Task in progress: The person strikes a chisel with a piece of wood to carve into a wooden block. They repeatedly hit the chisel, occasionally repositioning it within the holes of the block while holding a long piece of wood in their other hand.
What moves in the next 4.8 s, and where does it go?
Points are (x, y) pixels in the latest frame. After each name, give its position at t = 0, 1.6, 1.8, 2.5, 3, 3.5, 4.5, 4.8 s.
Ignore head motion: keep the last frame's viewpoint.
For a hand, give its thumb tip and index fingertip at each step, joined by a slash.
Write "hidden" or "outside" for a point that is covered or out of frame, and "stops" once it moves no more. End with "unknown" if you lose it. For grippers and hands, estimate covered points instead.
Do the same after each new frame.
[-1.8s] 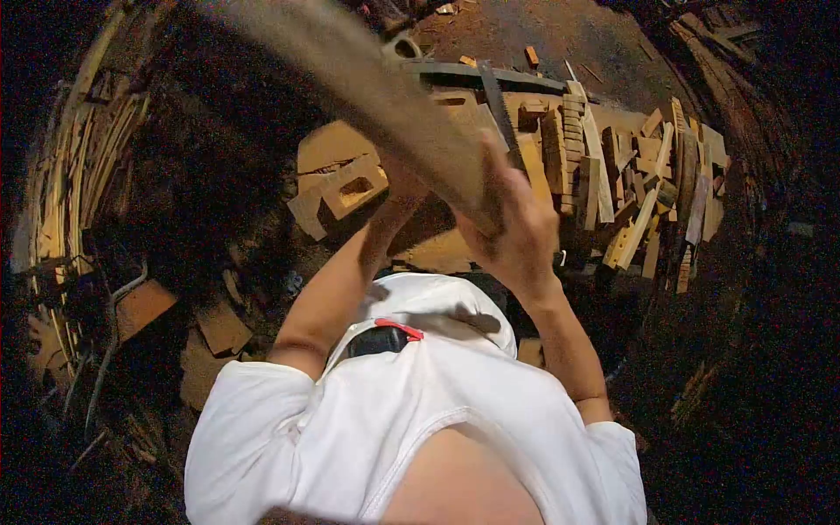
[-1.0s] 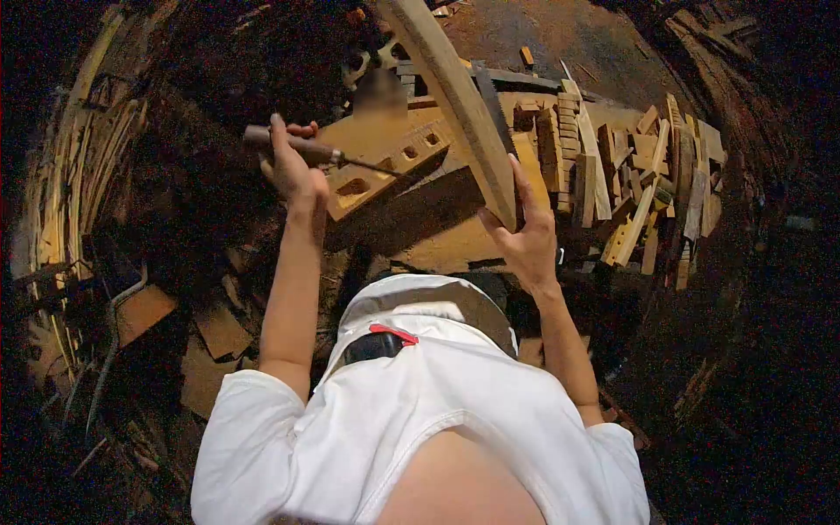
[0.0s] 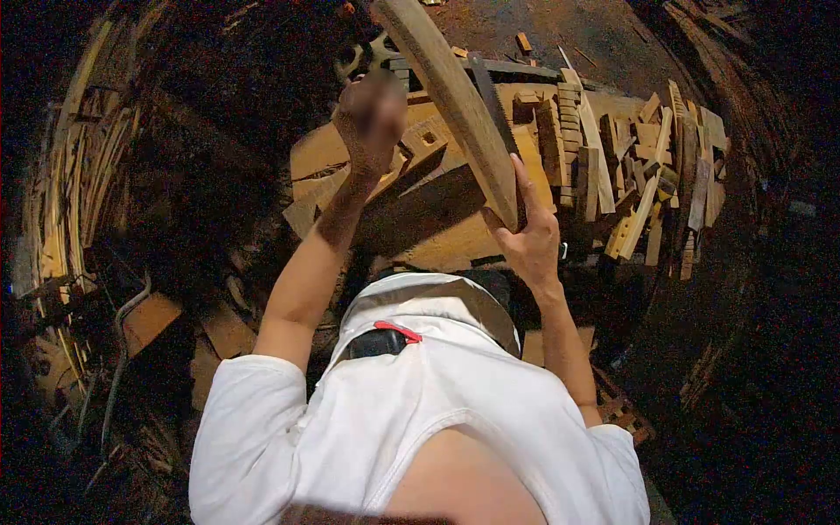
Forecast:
wooden-handled chisel: (381, 115) (441, 92) (433, 93) (365, 105) (389, 98) (458, 110) (348, 104) (365, 105)
long wooden stick: (463, 112) (495, 84) (470, 77) (494, 109) (492, 107) (492, 75) (532, 96) (532, 97)
left hand: (392, 90)/(388, 105) (470, 85)/(456, 79) (467, 82)/(456, 80) (370, 62)/(364, 73) (415, 77)/(406, 81) (497, 102)/(482, 85) (356, 74)/(358, 82) (387, 75)/(381, 90)
right hand: (490, 218)/(515, 153) (505, 164)/(540, 99) (499, 171)/(532, 95) (504, 210)/(533, 150) (506, 210)/(535, 149) (518, 169)/(544, 104) (522, 191)/(557, 138) (520, 194)/(556, 141)

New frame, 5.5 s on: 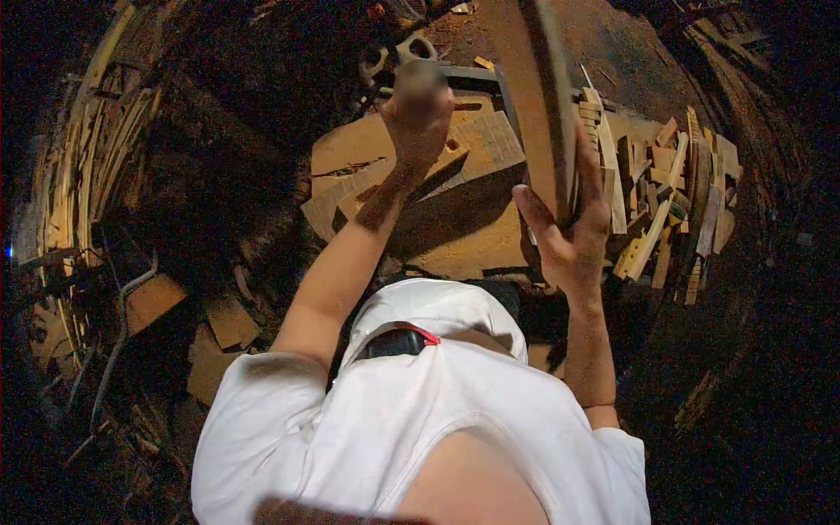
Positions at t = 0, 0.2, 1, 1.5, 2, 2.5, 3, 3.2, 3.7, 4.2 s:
wooden-handled chisel: (423, 105) (434, 105) (476, 109) (463, 103) (404, 102) (412, 103) (444, 108) (474, 128) (500, 153) (395, 109)
long wooden stick: (541, 94) (445, 77) (526, 78) (504, 85) (565, 127) (557, 121) (571, 108) (512, 87) (541, 109) (557, 117)
left hand: (446, 92)/(438, 97) (462, 100)/(449, 102) (493, 97)/(485, 97) (506, 101)/(494, 86) (420, 60)/(416, 70) (434, 74)/(424, 88) (467, 97)/(457, 99) (507, 130)/(490, 113) (540, 165)/(532, 139) (417, 76)/(412, 88)
right hand: (517, 187)/(570, 116) (498, 171)/(544, 99) (531, 164)/(569, 98) (535, 174)/(560, 108) (552, 200)/(585, 150) (543, 195)/(580, 149) (531, 177)/(583, 112) (522, 190)/(560, 123) (539, 202)/(582, 150) (536, 212)/(579, 161)

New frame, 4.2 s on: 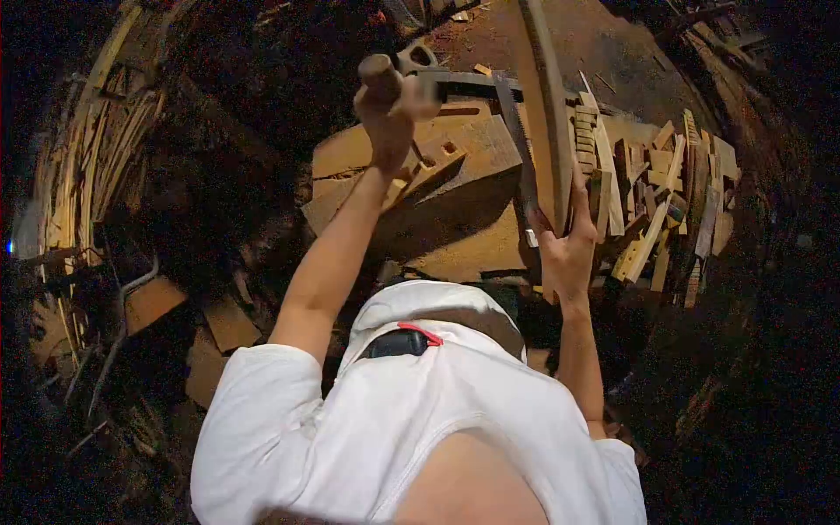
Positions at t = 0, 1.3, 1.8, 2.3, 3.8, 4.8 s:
wooden-handled chisel: (392, 110) hidden (386, 98) (375, 114) hidden (372, 125)
long wooden stick: (549, 115) (419, 74) (502, 107) (521, 118) (377, 117) (487, 119)
left hand: (414, 79)/(409, 90) (434, 100)/(428, 103) (397, 59)/(394, 69) (371, 76)/(368, 84) (417, 120)/(389, 101) (377, 101)/(356, 94)
right hand: (530, 209)/(572, 159) (492, 172)/(512, 91) (507, 200)/(538, 144) (512, 202)/(552, 148) (457, 198)/(464, 121) (505, 224)/(534, 166)

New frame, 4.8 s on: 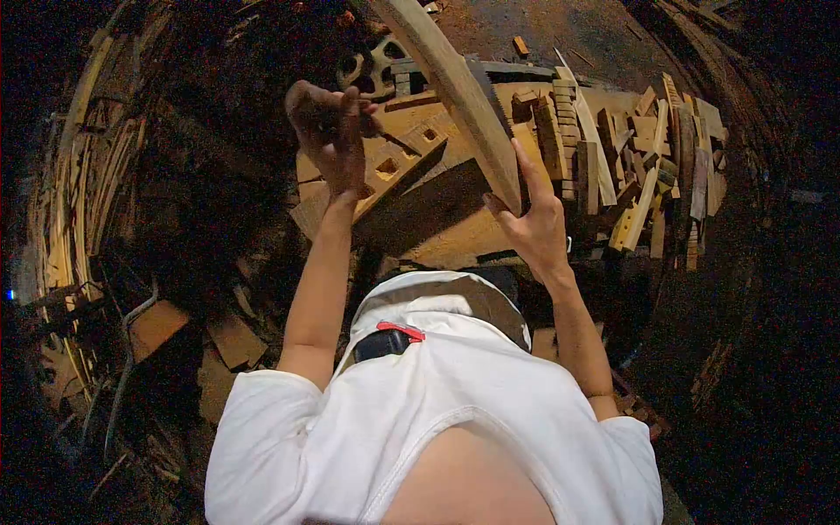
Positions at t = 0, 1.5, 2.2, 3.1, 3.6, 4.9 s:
wooden-handled chisel: (346, 119) hidden (331, 153) (355, 128) (368, 120) (437, 151)
long wooden stick: (462, 100) (348, 95) (461, 97) (462, 99) (462, 101) (443, 88)
left hand: (349, 94)/(328, 91) (417, 139)/(401, 122) (319, 122)/(324, 136) (371, 98)/(366, 101) (386, 89)/(380, 101) (475, 142)/(460, 129)
right hand: (492, 202)/(515, 140) (444, 194)/(446, 111) (481, 196)/(506, 127) (486, 199)/(513, 130) (484, 200)/(513, 135) (488, 209)/(521, 143)

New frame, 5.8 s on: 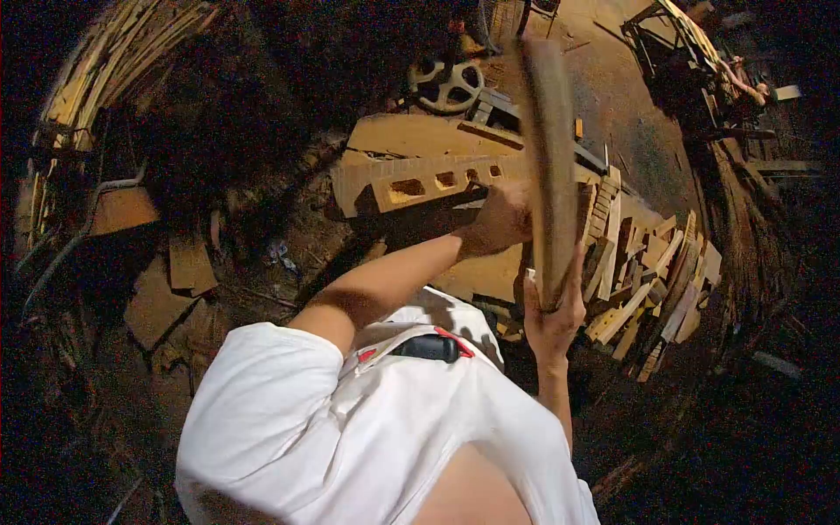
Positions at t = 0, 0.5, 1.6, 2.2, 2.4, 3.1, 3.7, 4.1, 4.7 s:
wooden-handled chisel: (514, 207) (489, 152) (475, 122) (512, 166) (516, 184) (521, 207) (474, 115) (483, 124) (474, 113)
long wooden stick: (553, 177) (593, 171) (579, 172) (641, 162) (566, 145) (566, 179) (588, 170) (586, 168) (573, 167)
left hand: (553, 220)/(543, 203) (511, 142)/(504, 141) (503, 117)/(493, 127) (526, 157)/(520, 147) (548, 194)/(540, 171) (555, 216)/(551, 198) (496, 107)/(490, 109) (508, 119)/(501, 127) (488, 97)/(488, 101)
right hand: (530, 276)/(582, 246) (539, 278)/(592, 251) (541, 269)/(589, 240) (557, 245)/(627, 217) (540, 245)/(590, 209) (533, 273)/(582, 242) (547, 270)/(598, 244) (545, 269)/(594, 242) (542, 260)/(592, 235)

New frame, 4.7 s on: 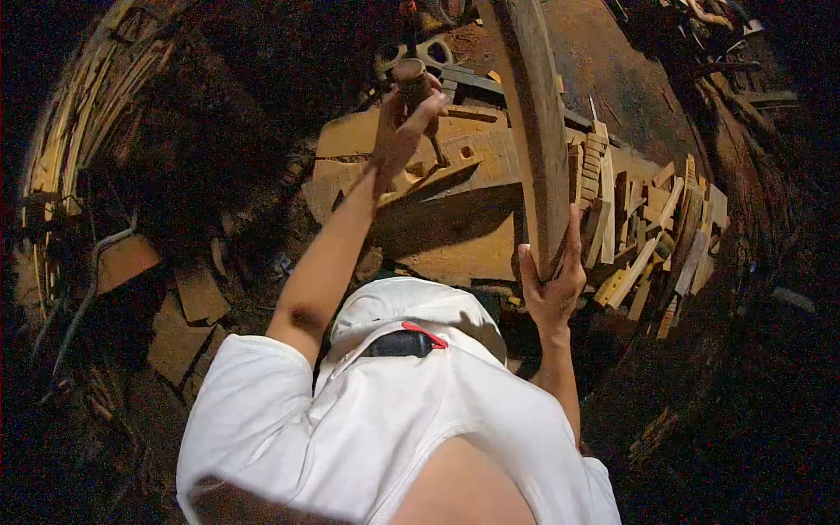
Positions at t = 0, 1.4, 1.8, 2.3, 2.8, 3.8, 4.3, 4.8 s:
wooden-handled chisel: (420, 102) (494, 137) (513, 155) (510, 146) (411, 106) (473, 142) (497, 142) (508, 140)
long wooden stick: (541, 138) (554, 109) (610, 110) (576, 122) (593, 134) (584, 106) (547, 97) (564, 118)
left hand: (430, 82)/(433, 85) (513, 139)/(502, 119) (548, 164)/(546, 139) (531, 144)/(529, 127) (440, 81)/(433, 94) (485, 144)/(475, 113) (520, 136)/(512, 121) (543, 140)/(531, 127)
right hand: (523, 244)/(574, 209) (528, 213)/(583, 160) (555, 224)/(607, 182) (550, 225)/(586, 187) (550, 228)/(590, 195) (533, 217)/(591, 164) (538, 218)/(583, 167) (556, 211)/(594, 174)

